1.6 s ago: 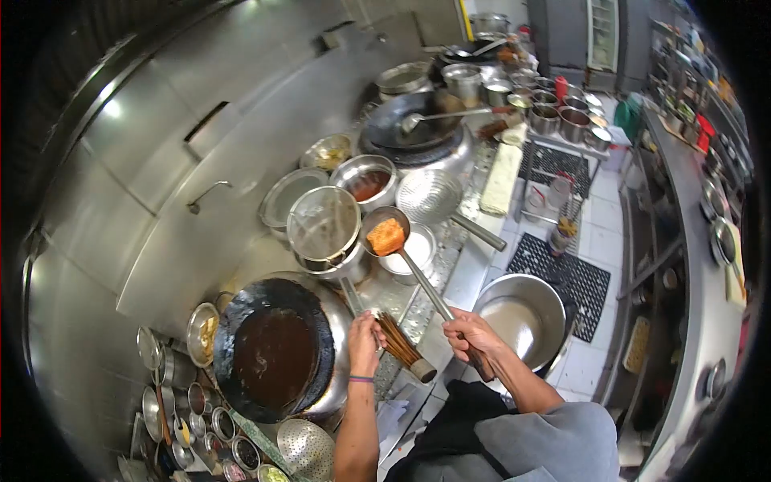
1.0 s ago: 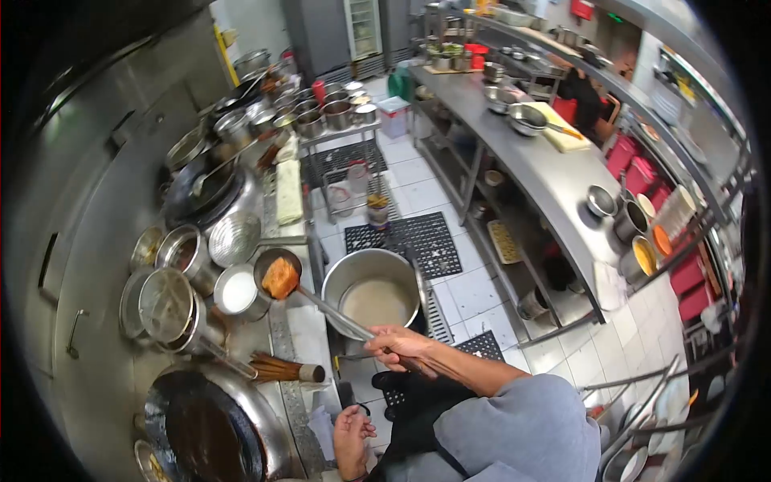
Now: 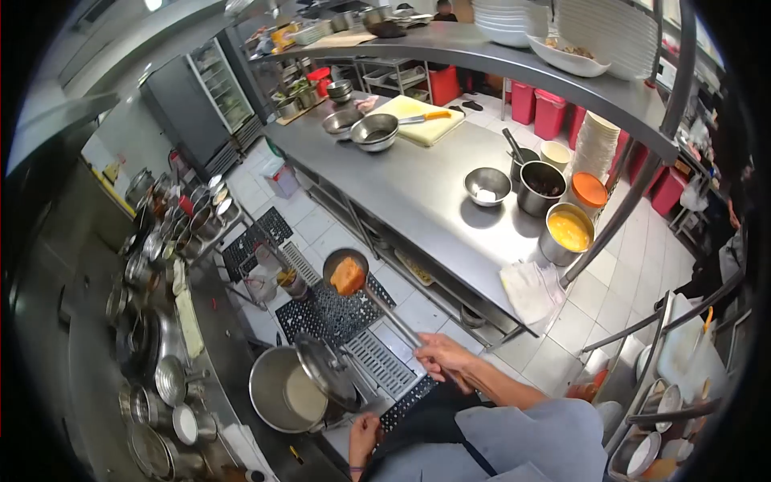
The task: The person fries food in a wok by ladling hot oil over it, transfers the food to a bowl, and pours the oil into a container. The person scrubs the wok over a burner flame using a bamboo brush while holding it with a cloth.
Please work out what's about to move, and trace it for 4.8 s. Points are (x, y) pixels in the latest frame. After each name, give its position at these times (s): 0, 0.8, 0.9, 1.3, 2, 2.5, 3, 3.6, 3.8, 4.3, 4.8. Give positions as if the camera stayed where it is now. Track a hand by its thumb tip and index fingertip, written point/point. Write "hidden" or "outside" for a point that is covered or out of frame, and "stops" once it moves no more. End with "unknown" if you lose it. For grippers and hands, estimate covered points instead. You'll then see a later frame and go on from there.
long steel ladle with wooden grip: (379, 304) (349, 207) (345, 184) (341, 120) (352, 122) (277, 223) (231, 392) (234, 446) (235, 447) hidden hidden
golden fried piece of meat: (347, 276) (322, 181) (321, 161) (330, 105) (336, 114) hidden hidden hidden hidden hidden hidden
left hand: (373, 422)/(371, 417) (329, 360)/(331, 358) (317, 350)/(321, 349) (291, 334)/(295, 334) (319, 339)/(319, 344) (339, 407)/(339, 409) outside (397, 478)/(401, 481) outside outside outside
right hand: (412, 356)/(409, 352) (362, 231)/(367, 232) (355, 207)/(359, 209) (338, 138)/(340, 138) (351, 146)/(354, 136) (303, 253)/(296, 238) (271, 395)/(255, 389) (252, 436)/(237, 437) (249, 438)/(239, 438) (205, 480)/outside outside

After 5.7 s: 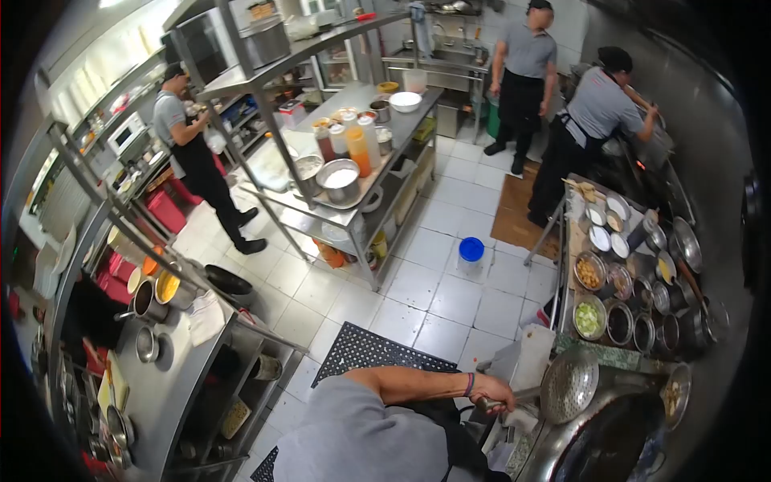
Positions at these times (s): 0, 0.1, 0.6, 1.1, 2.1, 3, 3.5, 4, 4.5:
large perforated steel skimmer: (569, 384) (578, 377) (639, 345) (628, 370) (575, 387) stops
left hand: (514, 407)/(507, 408) (517, 406)/(514, 406) (570, 376)/(575, 359) (569, 383)/(575, 370) (513, 369)/(517, 363) (497, 359)/(495, 349) (495, 367)/(492, 359) (532, 378)/(535, 371) (524, 417)/(535, 403)
right hand: (587, 464)/(580, 465) outside outside outside unknown

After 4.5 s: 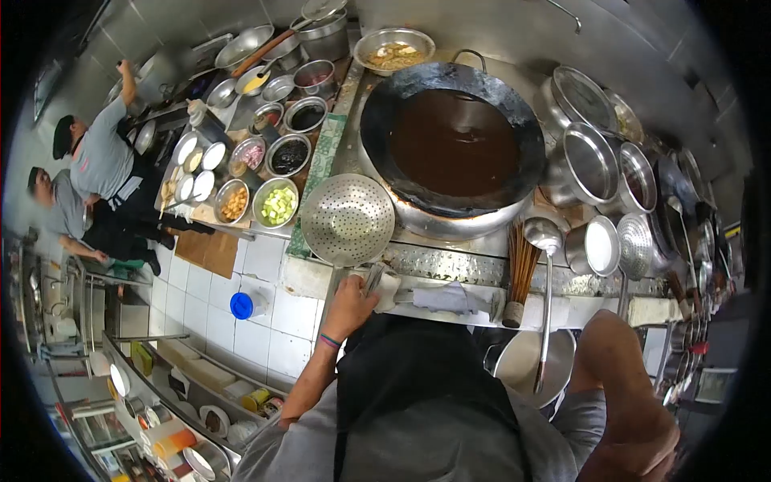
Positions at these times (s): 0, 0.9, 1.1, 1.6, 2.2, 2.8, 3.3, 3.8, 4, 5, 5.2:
white cloth: (384, 289) (361, 298) (379, 295) (414, 296) (428, 309) (490, 342) (553, 359) (554, 338) (554, 343) (453, 439) (454, 459)
left hand: (377, 296)/(361, 283) (363, 293)/(371, 282) (389, 294)/(392, 275) (361, 250)/(400, 264) (415, 273)/(427, 280) (506, 307)/(502, 309) (517, 288)/(521, 298) (537, 279)/(541, 276) (535, 298)/(540, 295) (461, 402)/(466, 393) (464, 432)/(469, 423)

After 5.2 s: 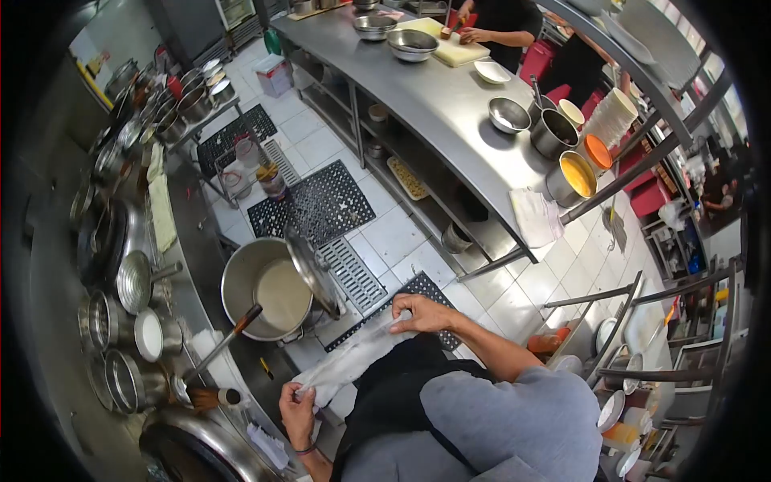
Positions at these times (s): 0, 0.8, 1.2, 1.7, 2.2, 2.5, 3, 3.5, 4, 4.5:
white cloth: (351, 359) (485, 193) (468, 164) (452, 154) (467, 159) (466, 171) (460, 151) (454, 135) (429, 176) (464, 145)
left hand: (314, 388)/(305, 388) (430, 216)/(424, 213) (395, 161)/(390, 159) (383, 152)/(383, 156) (418, 165)/(420, 176) (423, 172)/(429, 181) (417, 170)/(422, 178) (409, 165)/(419, 168) (399, 205)/(403, 212) (431, 154)/(423, 158)
right hand: (393, 331)/(399, 318) (527, 172)/(528, 165) (529, 161)/(537, 161) (520, 141)/(526, 151) (499, 130)/(505, 134) (496, 144)/(502, 148) (484, 112)/(491, 116) (472, 90)/(482, 93) (435, 130)/(443, 131) (492, 116)/(494, 113)

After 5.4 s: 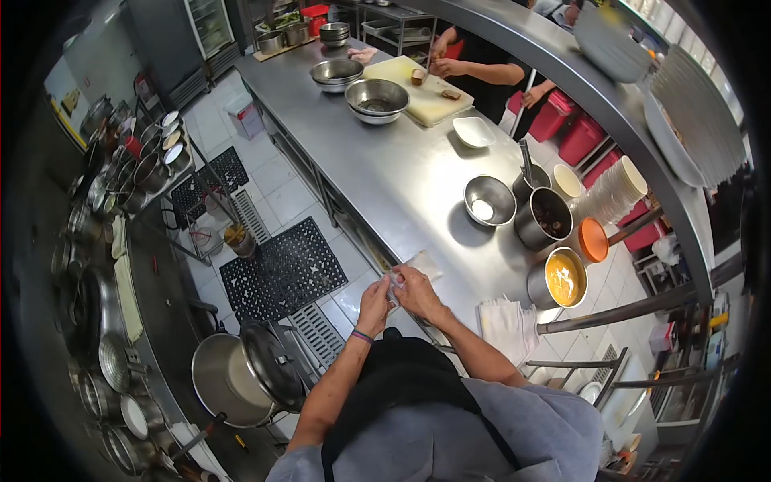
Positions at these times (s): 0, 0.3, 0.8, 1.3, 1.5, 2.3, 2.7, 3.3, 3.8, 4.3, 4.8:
white cloth: (412, 272) (412, 272) (401, 290) (352, 341) (350, 387) outside outside outside outside outside outside
left hand: (391, 279)/(394, 282) (404, 274)/(399, 271) (380, 291)/(376, 281) (301, 345)/(344, 324) (303, 382)/(340, 365) outside outside outside outside outside outside
right hand: (398, 286)/(396, 269) (429, 287)/(427, 268) (423, 283)/(404, 279) (364, 330)/(356, 326) (353, 387)/(349, 382) outside outside outside outside outside (173, 460)/(172, 455)

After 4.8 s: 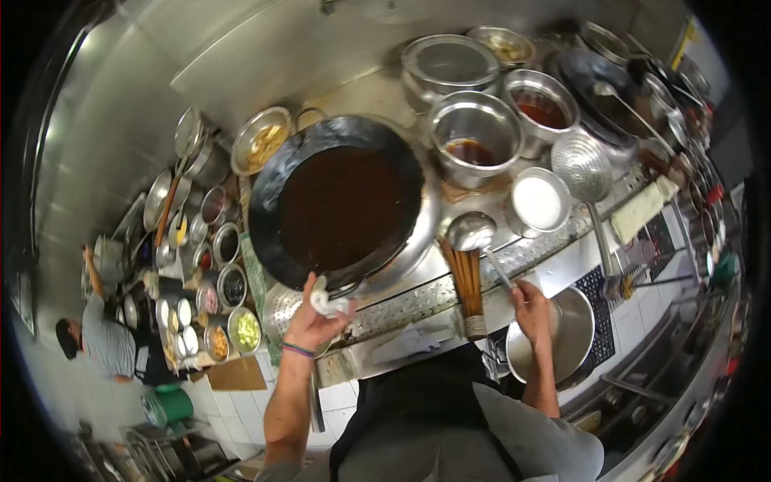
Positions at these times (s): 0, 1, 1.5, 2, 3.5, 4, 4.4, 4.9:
long steel ladle with wooden grip: (493, 263) (485, 273) (498, 105) (467, 80) (275, 244) (311, 290) (326, 293) (317, 270)
white cloth: (326, 300) (323, 298) (294, 348) (263, 404) (269, 350) (289, 317) (294, 312) (285, 332)
left hand: (312, 275)/(339, 281) (322, 272)/(342, 287) (275, 335)/(304, 328) (250, 397)/(258, 389) (266, 338)/(266, 333) (270, 308)/(278, 303) (279, 301)/(283, 298) (269, 317)/(278, 321)
right hand: (513, 290)/(515, 283) (512, 345)/(518, 340) (488, 172)/(489, 177) (455, 91)/(458, 98) (250, 273)/(247, 286) (290, 346)/(297, 348) (337, 365)/(321, 341) (337, 357)/(324, 326)

